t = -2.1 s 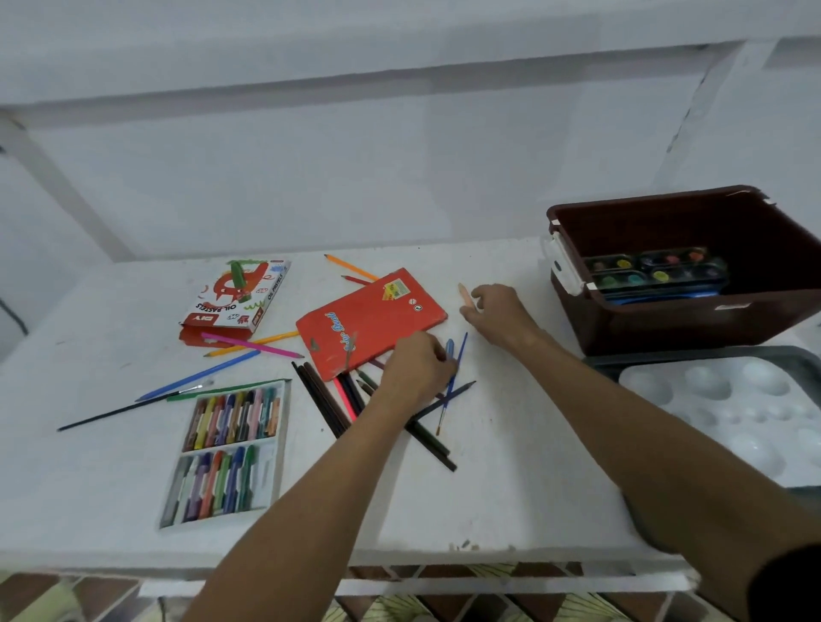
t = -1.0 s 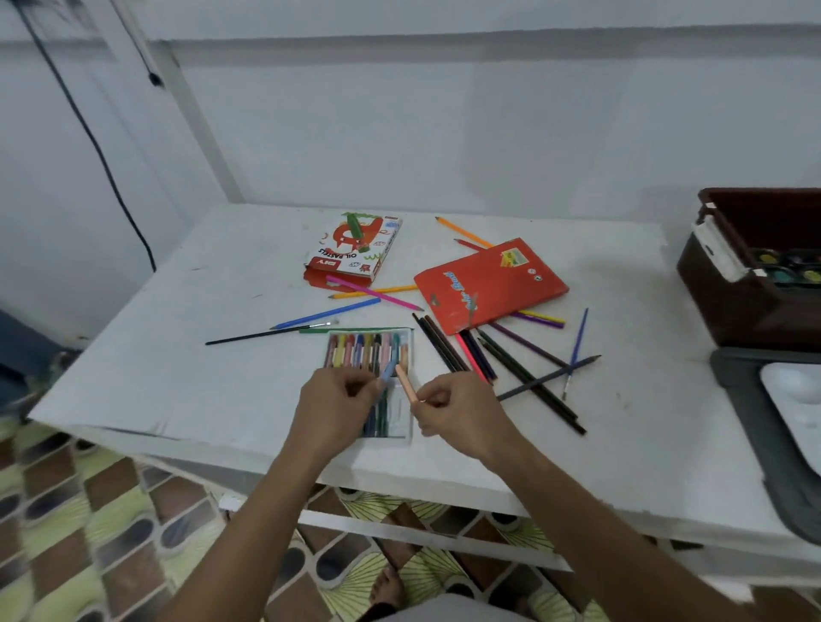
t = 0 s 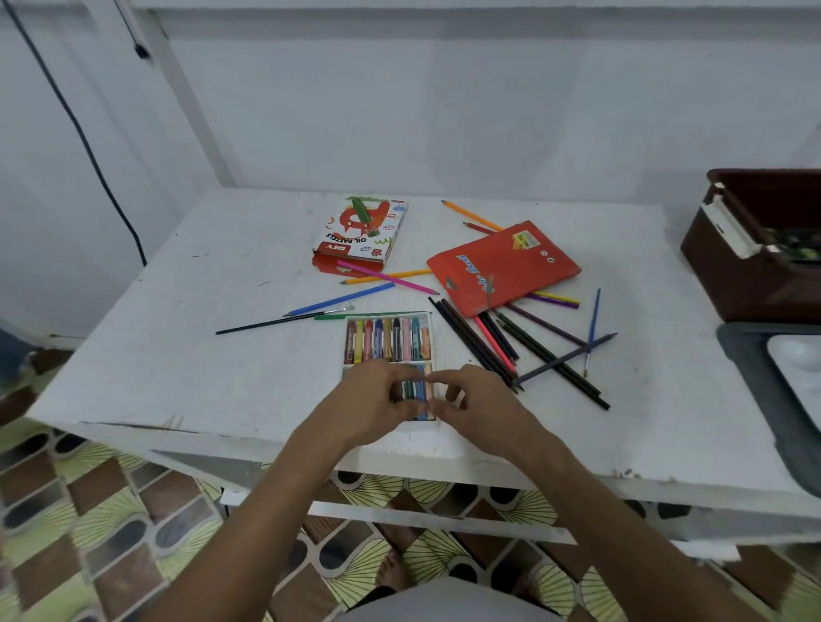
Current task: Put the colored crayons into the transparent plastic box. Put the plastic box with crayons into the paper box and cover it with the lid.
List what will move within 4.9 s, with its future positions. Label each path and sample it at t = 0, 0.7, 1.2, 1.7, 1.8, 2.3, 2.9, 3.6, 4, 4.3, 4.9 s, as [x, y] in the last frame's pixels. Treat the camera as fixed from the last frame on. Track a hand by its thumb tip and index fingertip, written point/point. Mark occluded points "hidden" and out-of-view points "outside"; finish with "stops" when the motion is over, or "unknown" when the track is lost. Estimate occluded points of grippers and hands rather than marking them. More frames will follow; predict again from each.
peach crayon: [430, 391] [430, 390] [431, 388] [430, 389] [429, 389] [429, 381] [429, 381] [366, 324] [332, 332] [321, 341] [336, 326]
light blue crayon: [421, 390] [421, 392] [422, 388] [421, 389] [420, 389] [419, 382] [419, 382] [358, 327] [322, 335] [312, 343] [327, 329]
plastic tray of crayons: [387, 363] [387, 363] [387, 363] [387, 363] [387, 363] [387, 363] [388, 353] [327, 321] [293, 329] [285, 335] [298, 321]
oil pastels paper box: [361, 232] [361, 232] [361, 232] [361, 232] [361, 232] [361, 232] [361, 232] [361, 232] [361, 232] [353, 240] [386, 254]
left hand: [430, 396]/[432, 364] [423, 397]/[423, 364] [427, 401]/[424, 361] [428, 407]/[423, 365] [426, 407]/[423, 366] [363, 362]/[346, 351] [362, 345]/[349, 344] [291, 305]/[318, 312] [264, 308]/[286, 313] [260, 310]/[281, 313] [271, 298]/[290, 301]
right hand: [428, 391]/[422, 364] [425, 395]/[423, 364] [422, 394]/[424, 364] [426, 394]/[423, 363] [424, 393]/[423, 361] [429, 367]/[437, 340] [422, 344]/[422, 349] [365, 297]/[356, 297] [394, 241]/[354, 206] [397, 242]/[320, 221] [401, 276]/[354, 224]

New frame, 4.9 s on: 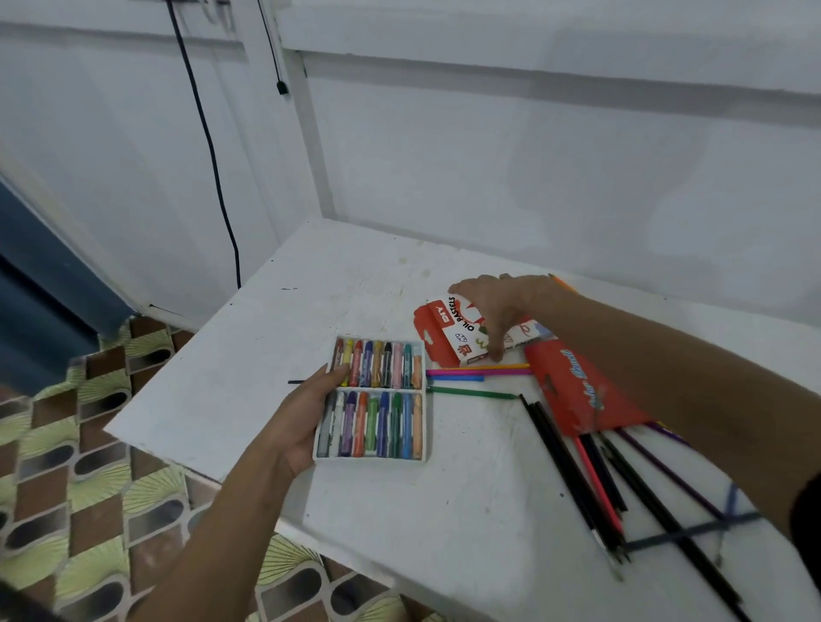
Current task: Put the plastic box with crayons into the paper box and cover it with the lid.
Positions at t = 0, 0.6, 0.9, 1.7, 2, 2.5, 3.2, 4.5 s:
peach crayon: [417, 426] [537, 345] hidden hidden hidden hidden hidden hidden
light blue crayon: [407, 426] [526, 349] hidden hidden hidden hidden hidden hidden
plastic tray of crayons: [373, 395] [469, 331] [542, 383] [591, 426] [604, 442] [685, 487] [654, 549] [687, 559]
oil pastels paper box: [477, 327] [609, 397] [662, 483] [693, 545] [703, 560] [801, 574] outside outside
left hand: [352, 367]/[369, 369] [435, 309]/[450, 303] [513, 362]/[511, 353] [552, 410]/[544, 402] [565, 432]/[552, 425] [603, 442]/[616, 436] [613, 520]/[593, 477] [658, 536]/[641, 489]
right hand: [493, 362]/[450, 288] [573, 452]/[596, 324] [612, 527]/[664, 399] [641, 574]/[706, 462] [656, 589]/[704, 476] outside/[774, 482] outside/[770, 549] outside

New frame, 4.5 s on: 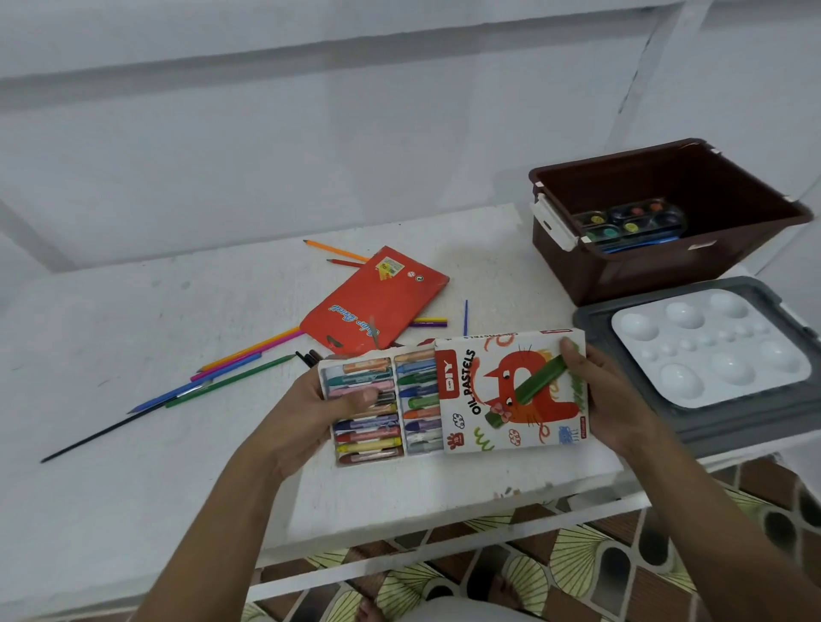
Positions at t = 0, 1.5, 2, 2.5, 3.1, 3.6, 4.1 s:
plastic tray of crayons: [394, 404] [403, 401] [426, 424] [434, 428] [426, 423] [429, 384] [444, 378]
oil pastels paper box: [512, 390] [512, 389] [516, 400] [522, 405] [511, 400] [526, 384] [518, 378]
left hand: [382, 400]/[378, 374] [424, 455]/[417, 340] [449, 475]/[444, 346] [457, 483]/[447, 344] [450, 465]/[444, 339] [402, 367]/[416, 367] [439, 357]/[450, 347]
right hand: [561, 353]/[536, 348] [536, 333]/[531, 356] [535, 337]/[528, 359] [541, 342]/[534, 363] [534, 339]/[524, 360] [557, 334]/[543, 349] [554, 331]/[537, 345]

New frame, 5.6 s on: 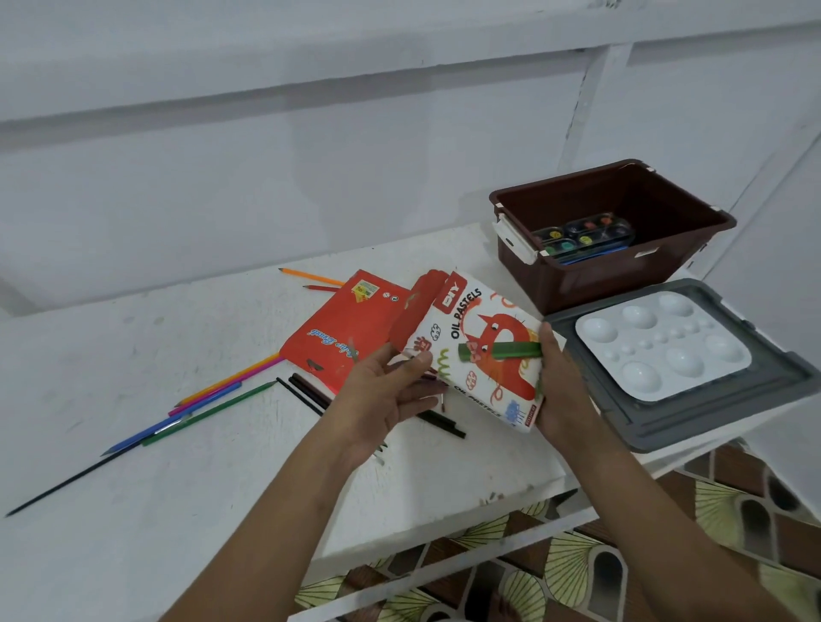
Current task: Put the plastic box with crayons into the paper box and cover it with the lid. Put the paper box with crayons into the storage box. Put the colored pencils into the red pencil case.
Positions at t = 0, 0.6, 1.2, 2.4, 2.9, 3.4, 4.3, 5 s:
oil pastels paper box: [481, 349] [519, 263] [597, 208] [579, 249] [575, 235] stops
red pencil case: [349, 328] [349, 328] [349, 328] [349, 328] [362, 323] [333, 326] [131, 533] [77, 565]
left hand: [429, 355]/[430, 346] [452, 255]/[452, 252] [588, 224]/[562, 199] [566, 221]/[544, 188] [327, 331]/[295, 313] [295, 341]/[278, 349] [106, 573]/[114, 570] [153, 464]/[151, 447]
right hand: [540, 324]/[507, 328] [577, 257]/[572, 245] [668, 214]/[654, 183] [611, 228]/[600, 187] [409, 293]/[403, 265] [386, 305]/[394, 270] [322, 451]/[311, 433] [244, 460]/[254, 427]

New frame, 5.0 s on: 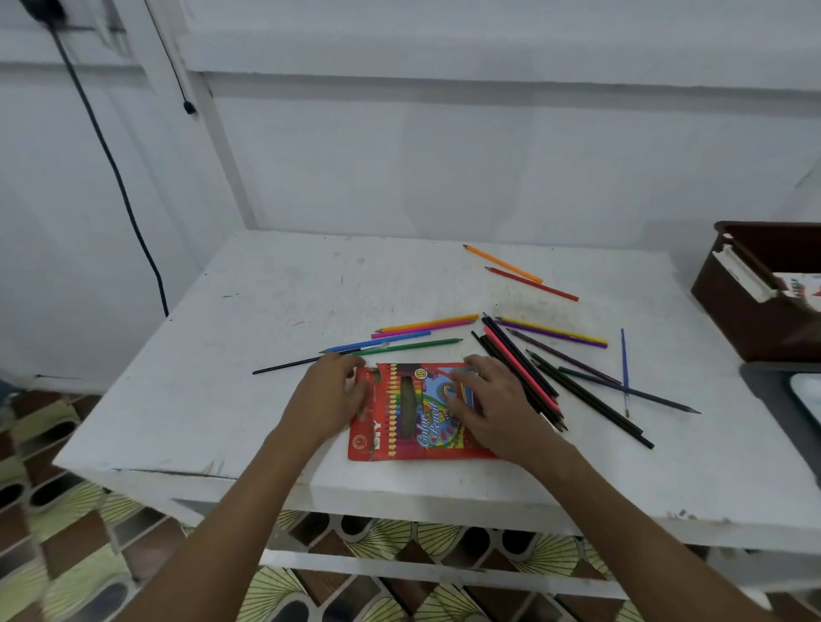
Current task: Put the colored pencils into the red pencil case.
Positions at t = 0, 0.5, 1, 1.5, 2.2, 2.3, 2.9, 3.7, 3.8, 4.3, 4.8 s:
blue colored pencil: [376, 341] [376, 341] [376, 341] [381, 342] [397, 338] [402, 336] [406, 316] [400, 333] [392, 342] [370, 359] [340, 390]
green colored pencil: [408, 346] [408, 346] [408, 346] [408, 346] [404, 348] [406, 343] [429, 304] [401, 320] [393, 330] [370, 353] [338, 398]
left hand: [371, 371]/[365, 358] [382, 365]/[374, 369] [367, 348]/[367, 345] [332, 345]/[331, 349] [349, 345]/[352, 343] [355, 343]/[358, 341] [423, 255]/[423, 252] [374, 282]/[374, 268] [356, 299]/[356, 269] [346, 362]/[343, 368] [304, 405]/[313, 385]
right hand: [449, 393]/[451, 371] [444, 402]/[447, 367] [446, 398]/[445, 363] [451, 397]/[452, 365] [456, 338]/[455, 338] [453, 335]/[452, 332] [434, 264]/[429, 249] [410, 339]/[400, 325] [403, 348]/[391, 337] [391, 362]/[382, 347] [435, 390]/[434, 359]

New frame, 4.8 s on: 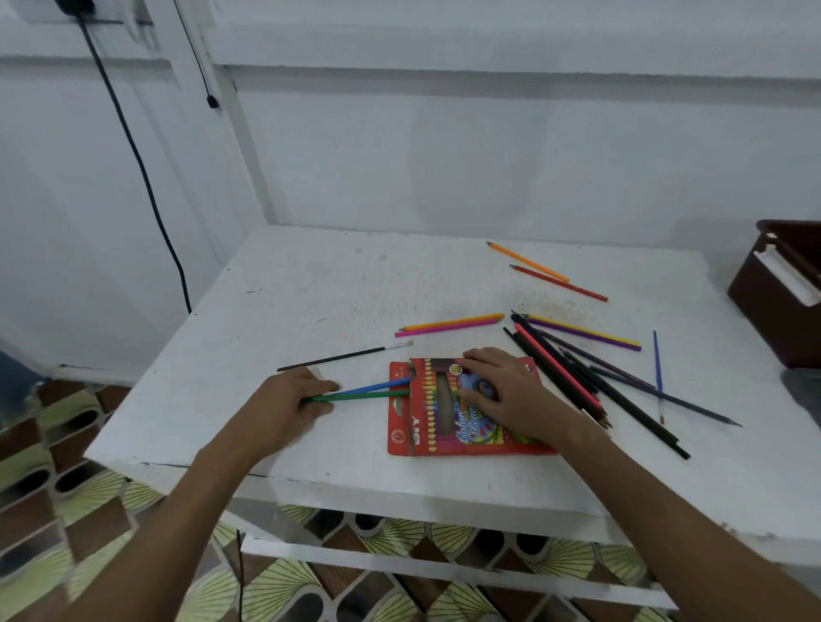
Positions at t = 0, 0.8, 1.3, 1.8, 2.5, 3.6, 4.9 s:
blue colored pencil: [364, 389] [393, 384] [398, 377] hidden hidden hidden hidden
green colored pencil: [362, 396] [393, 390] [401, 381] hidden hidden hidden hidden
pink colored pencil: [448, 327] [448, 327] [448, 327] [448, 327] [448, 327] [449, 328] [432, 282]
yellow-orange colored pencil: [452, 322] [452, 322] [452, 322] [452, 322] [452, 322] [466, 287] [463, 308]
left hand: [329, 403]/[337, 382] [384, 391]/[380, 366] [402, 385]/[401, 362] [414, 373]/[414, 363] [423, 373]/[412, 362] [408, 328]/[406, 332] [429, 260]/[434, 257]
right hand: [462, 390]/[461, 359] [476, 381]/[475, 352] [479, 380]/[477, 354] [479, 381]/[476, 355] [478, 380]/[475, 357] [491, 318]/[488, 313] [447, 259]/[446, 240]

